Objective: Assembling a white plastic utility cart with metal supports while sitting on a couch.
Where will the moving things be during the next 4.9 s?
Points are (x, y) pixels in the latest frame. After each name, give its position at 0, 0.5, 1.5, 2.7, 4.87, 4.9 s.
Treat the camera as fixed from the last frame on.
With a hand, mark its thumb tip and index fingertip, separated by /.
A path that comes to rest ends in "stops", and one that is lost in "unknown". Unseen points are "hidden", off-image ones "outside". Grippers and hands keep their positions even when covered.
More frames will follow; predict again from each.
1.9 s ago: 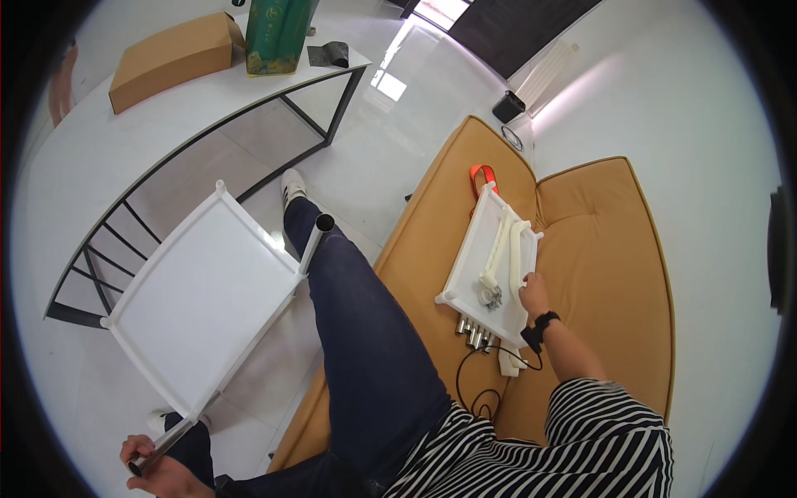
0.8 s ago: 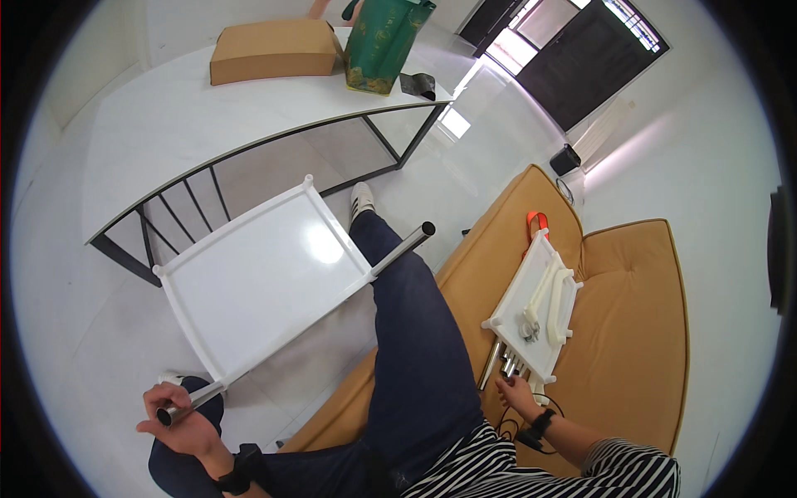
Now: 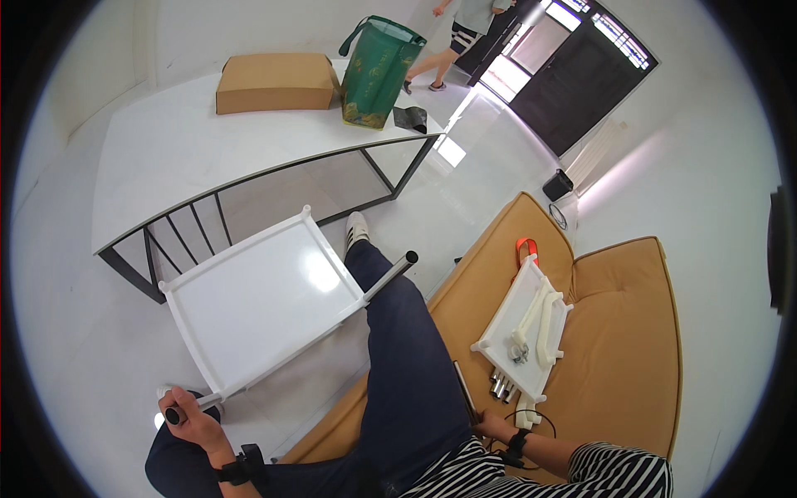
metal support tube: (464, 390) (480, 370) (347, 160) (322, 172) stops
left hand: (172, 390)/(182, 396) (172, 379)/(183, 390) (203, 403)/(178, 392) (189, 367)/(180, 354) (184, 373)/(177, 356) (185, 374)/(177, 357)
right hand: (472, 429)/(480, 423) (478, 370)/(482, 358) (349, 149)/(349, 143) (319, 158)/(323, 156) (496, 379)/(504, 383) (495, 379)/(504, 383)

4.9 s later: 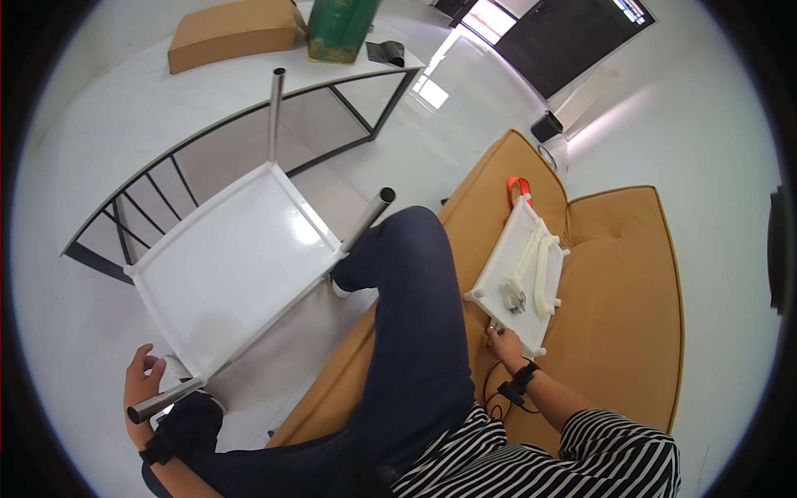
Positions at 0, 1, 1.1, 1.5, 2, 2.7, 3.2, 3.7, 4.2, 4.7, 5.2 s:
metal support tube: (497, 329) (503, 350) (508, 353) (381, 339) (137, 347) (61, 273) (74, 259) (89, 237) (90, 247) (93, 245) (95, 255)
left hand: (160, 363)/(151, 346) (161, 362)/(148, 346) (159, 364)/(147, 349) (150, 354)/(143, 341) (126, 334)/(133, 315) (67, 279)/(61, 274) (76, 266)/(71, 261) (100, 252)/(91, 244) (100, 264)/(91, 254) (103, 264)/(95, 255) (97, 267)/(88, 258)
right hand: (490, 330)/(498, 335) (519, 388)/(519, 393) (536, 376)/(533, 385) (462, 392)/(452, 388) (224, 370)/(231, 362) (235, 323)/(242, 324) (235, 323)/(241, 324) (233, 325)/(239, 327) (232, 328)/(235, 328) (230, 325)/(235, 327) (315, 299)/(306, 308)

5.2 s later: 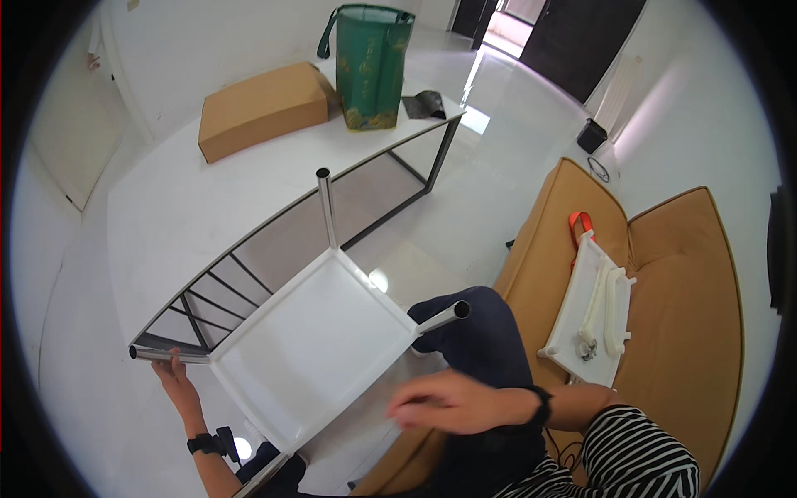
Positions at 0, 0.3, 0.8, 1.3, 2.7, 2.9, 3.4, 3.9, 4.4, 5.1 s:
cream plastic handle bar: (594, 303) (594, 303) (594, 303) (601, 276) (569, 296) stops
cream plastic handle bar: (610, 310) (610, 310) (610, 310) (610, 310) (609, 296) (620, 280) (612, 236) stops
bunch of caster wheels: (585, 350) (585, 350) (585, 350) (585, 350) (585, 350) (585, 350) (585, 350) (584, 348) (560, 406) (556, 421)
left hand: (172, 358)/(160, 349) (183, 363)/(177, 356) (177, 387)/(182, 388) (180, 400)/(185, 400) (187, 400)/(190, 401) (187, 410)/(191, 411) (190, 416)/(194, 418) (197, 405)/(200, 405) stops
right hand: (401, 410)/(393, 415) (568, 327)/(571, 318) (591, 317)/(605, 311) (579, 290)/(576, 297) (600, 330)/(609, 329) (603, 310)/(608, 314) (610, 261)/(609, 263) (569, 350)/(579, 333) (551, 414)/(555, 398) (591, 349)/(585, 349)

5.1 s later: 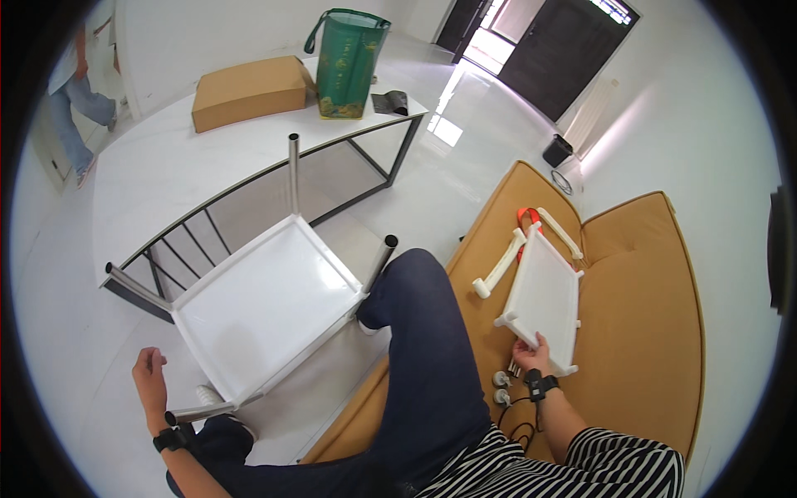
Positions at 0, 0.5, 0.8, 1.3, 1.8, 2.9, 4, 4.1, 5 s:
white plastic shelf tray: (543, 298) (561, 274) (540, 215) (290, 297) (235, 273) (191, 192) (196, 205) (199, 206) (201, 210)
left hand: (155, 352)/(158, 354) (158, 351)/(160, 352) (148, 349)/(153, 351) (95, 362)/(107, 329) (107, 424)/(98, 385) unknown
right hand: (538, 332)/(532, 333) (570, 304)/(566, 299) (567, 292)/(561, 277) (468, 281)/(432, 271) (459, 188)/(395, 200) (386, 107)/(365, 105) (397, 135)/(378, 137) (398, 136)/(377, 139) (381, 125)/(363, 130)

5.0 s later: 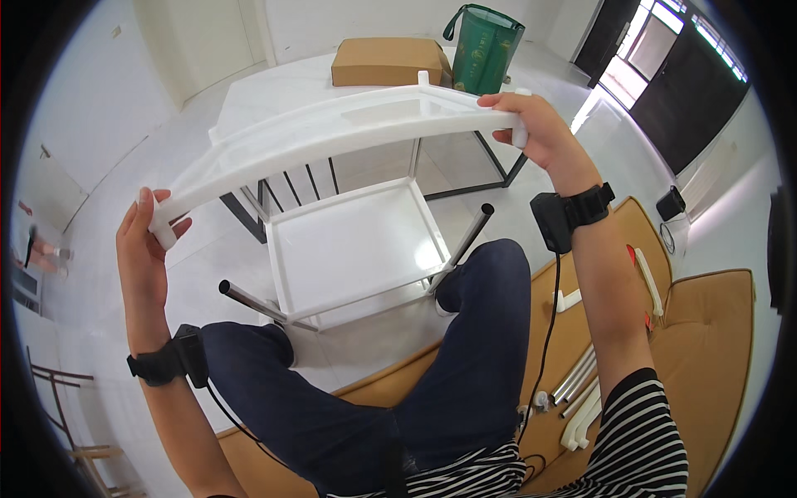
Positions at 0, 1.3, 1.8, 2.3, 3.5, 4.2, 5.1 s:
white plastic shelf tray: (330, 128) (351, 190) (352, 195) (351, 197) (351, 191) (346, 189) (344, 181)
left hand: (141, 187)/(166, 192) (217, 318)/(195, 302) (208, 329)/(206, 316) (210, 328)/(203, 314) (211, 326)/(203, 309) (197, 333)/(207, 303) (200, 323)/(209, 294)
right hand: (499, 103)/(484, 104) (478, 222)/(497, 200) (489, 224)/(501, 206) (495, 225)/(502, 211) (523, 219)/(507, 203) (534, 207)/(510, 191) (541, 189)/(505, 169)

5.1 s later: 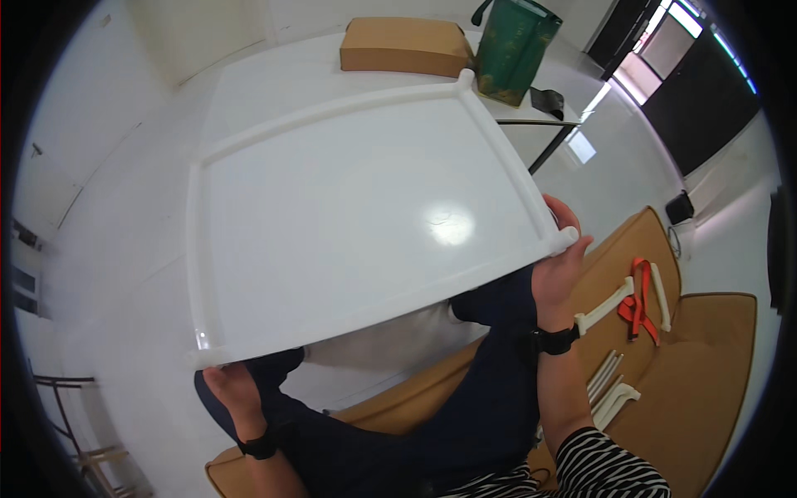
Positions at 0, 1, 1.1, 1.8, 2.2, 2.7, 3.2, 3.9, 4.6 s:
white plastic shelf tray: (365, 218) (369, 223) (365, 221) (372, 216) (379, 210) (360, 225) (357, 231) (350, 226) (339, 226)
left hand: (203, 376)/(208, 336) (198, 315)/(200, 291) (185, 302)/(190, 286) (207, 111)/(199, 98) (196, 135)/(190, 128) (200, 310)/(217, 305) (214, 329)/(236, 312) (204, 337)/(218, 311) (182, 328)/(177, 308)
right hand: (591, 234)/(550, 201) (580, 248)/(540, 211) (580, 248)/(539, 211) (580, 259)/(537, 220) (581, 258)/(537, 220) (535, 210)/(523, 210) (478, 61)/(480, 42) (483, 102)/(484, 101) (599, 392)/(598, 400)

